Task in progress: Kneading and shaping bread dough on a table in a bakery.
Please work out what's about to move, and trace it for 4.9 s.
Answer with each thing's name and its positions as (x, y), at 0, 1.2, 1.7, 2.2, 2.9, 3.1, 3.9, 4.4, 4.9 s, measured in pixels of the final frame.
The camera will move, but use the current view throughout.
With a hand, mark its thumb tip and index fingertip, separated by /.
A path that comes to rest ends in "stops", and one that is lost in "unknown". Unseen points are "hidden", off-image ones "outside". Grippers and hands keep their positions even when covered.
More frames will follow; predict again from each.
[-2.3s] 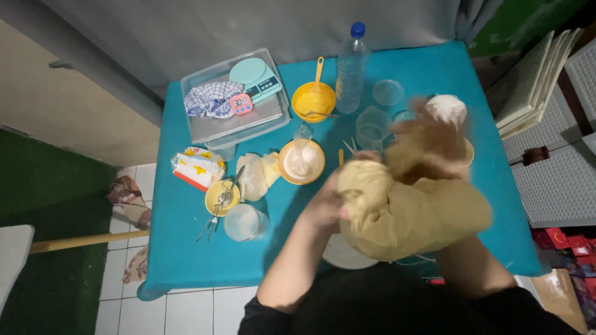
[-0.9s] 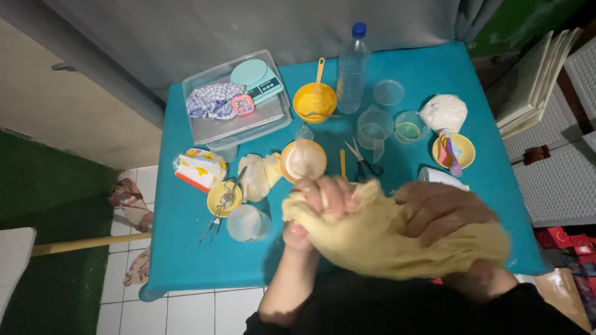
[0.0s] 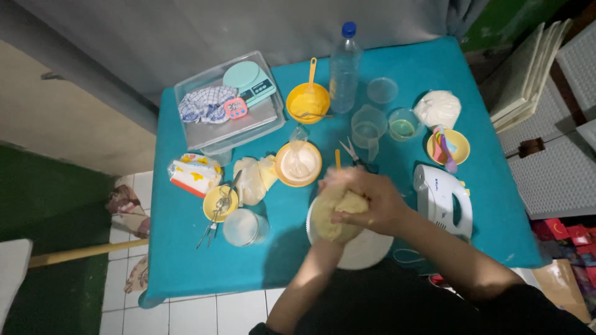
pale yellow bread dough: (337, 212) (378, 184) (337, 160) (359, 163) (355, 172) (365, 169) (359, 189) (318, 164) (367, 162)
left hand: (312, 177)/(341, 167) (354, 138)/(354, 121) (302, 174)/(319, 147) (316, 147)/(311, 127) (314, 159)/(304, 125) (351, 178)/(346, 155) (300, 179)/(319, 156) (286, 162)/(277, 138) (366, 201)/(340, 159)
right hand: (335, 219)/(331, 179) (374, 176)/(366, 159) (351, 191)/(350, 173) (385, 159)/(361, 147) (423, 144)/(356, 135) (411, 149)/(362, 143) (404, 150)/(348, 149) (431, 158)/(368, 166) (411, 156)/(364, 148)

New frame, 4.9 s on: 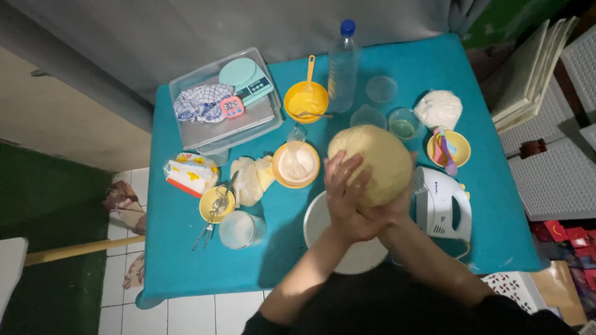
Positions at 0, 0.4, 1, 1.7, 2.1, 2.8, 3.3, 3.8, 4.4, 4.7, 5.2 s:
pale yellow bread dough: (372, 165) (344, 174) (345, 176) (358, 183) (328, 189) (343, 219) (348, 225) stops
left hand: (370, 206)/(344, 163) (305, 159)/(324, 138) (343, 187)/(320, 161) (314, 220)/(318, 166) (281, 171)/(318, 148) (320, 197)/(332, 193) (362, 204)/(354, 175) (383, 185)/(382, 180) (376, 189)/(375, 185) (390, 210)/(388, 193) (371, 186)/(370, 177)
right hand: (416, 157)/(367, 149) (466, 162)/(390, 145) (419, 165)/(342, 164) (412, 167)/(356, 162) (397, 161)/(352, 157) (348, 194)/(338, 200) (435, 115)/(370, 117) (423, 122)/(350, 121) (425, 121)/(351, 119) (420, 121)/(350, 121) (420, 132)/(341, 129)

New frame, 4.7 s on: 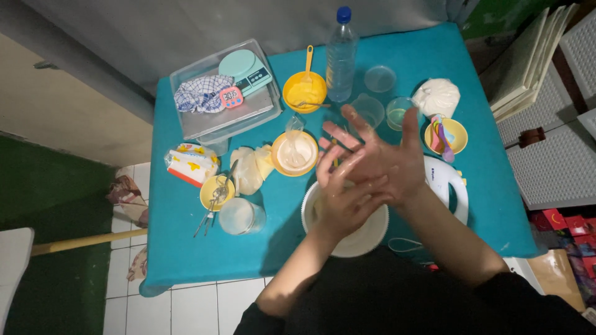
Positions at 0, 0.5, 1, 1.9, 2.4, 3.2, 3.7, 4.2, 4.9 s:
left hand: (388, 199)/(385, 182) (368, 175)/(367, 166) (368, 167)/(370, 156) (352, 166)/(350, 156) (345, 166)/(342, 154) (350, 168)/(350, 155) (371, 174)/(374, 166) (358, 168)/(359, 165) (362, 173)/(360, 167)
right hand: (417, 109)/(346, 110) (417, 121)/(339, 119) (418, 133)/(330, 141) (424, 151)/(346, 152) (452, 138)/(351, 145) (459, 120)/(374, 118) (459, 147)/(371, 124) (459, 135)/(370, 123) (449, 138)/(364, 125)

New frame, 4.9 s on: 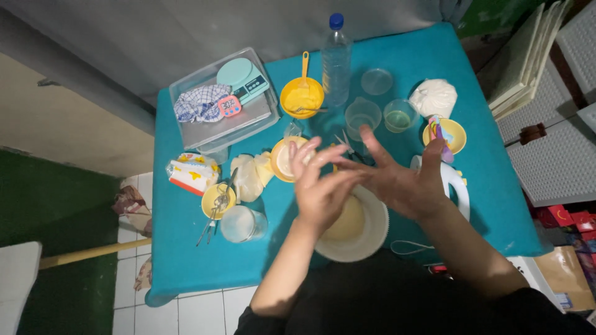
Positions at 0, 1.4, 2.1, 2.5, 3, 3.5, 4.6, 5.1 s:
left hand: (358, 180)/(356, 174) (350, 167)/(352, 157) (353, 167)/(356, 156) (358, 165)/(363, 156) (359, 174)/(365, 159) (357, 172)/(361, 163) (358, 185)/(363, 175) (351, 175)/(354, 169)
right hand: (445, 144)/(360, 131) (352, 212)/(341, 190) (354, 218)/(341, 197) (356, 223)/(344, 200) (356, 225)/(347, 204) (354, 240)/(342, 217) (356, 234)/(344, 210) (357, 239)/(343, 215)

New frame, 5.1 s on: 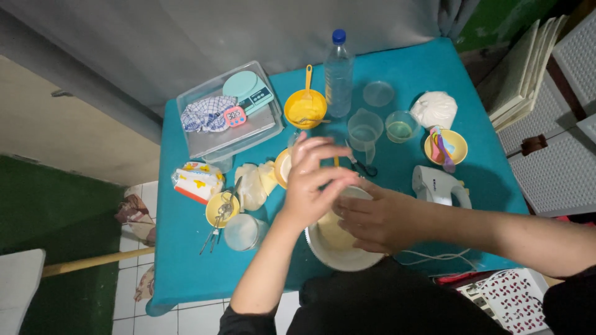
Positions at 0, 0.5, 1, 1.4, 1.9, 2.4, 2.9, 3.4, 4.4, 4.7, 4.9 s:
left hand: (350, 182)/(353, 177) (344, 176)/(344, 175) (340, 179)/(342, 164) (344, 185)/(346, 183) (335, 194)/(339, 181) (366, 198)/(362, 189) (347, 186)/(342, 175) (361, 184)/(362, 180) (346, 190)/(374, 169) (341, 190)/(375, 169) (338, 200)/(372, 171)
right hand: (357, 246)/(344, 222) (363, 238)/(350, 216) (360, 233)/(353, 207) (365, 239)/(358, 215) (357, 204)/(345, 174) (347, 182)/(343, 136) (433, 106)/(344, 131) (434, 108)/(352, 118) (361, 195)/(359, 193) (361, 205)/(363, 191) (384, 175)/(386, 169)

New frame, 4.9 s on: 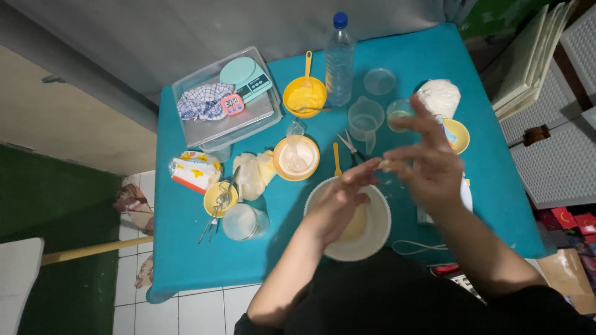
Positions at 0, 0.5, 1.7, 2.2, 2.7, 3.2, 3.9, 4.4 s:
left hand: (339, 195)/(374, 165) (292, 172)/(362, 168) (359, 232)/(350, 180) (309, 201)/(309, 184) (345, 213)/(342, 200) (324, 197)/(337, 189) (312, 205)/(335, 200) (287, 208)/(306, 199)
right hand: (386, 169)/(389, 163) (391, 163)/(393, 155) (329, 217)/(321, 201) (342, 224)/(327, 185) (349, 230)/(333, 199) (356, 229)/(346, 210) (340, 217)/(335, 201) (338, 232)/(332, 204)

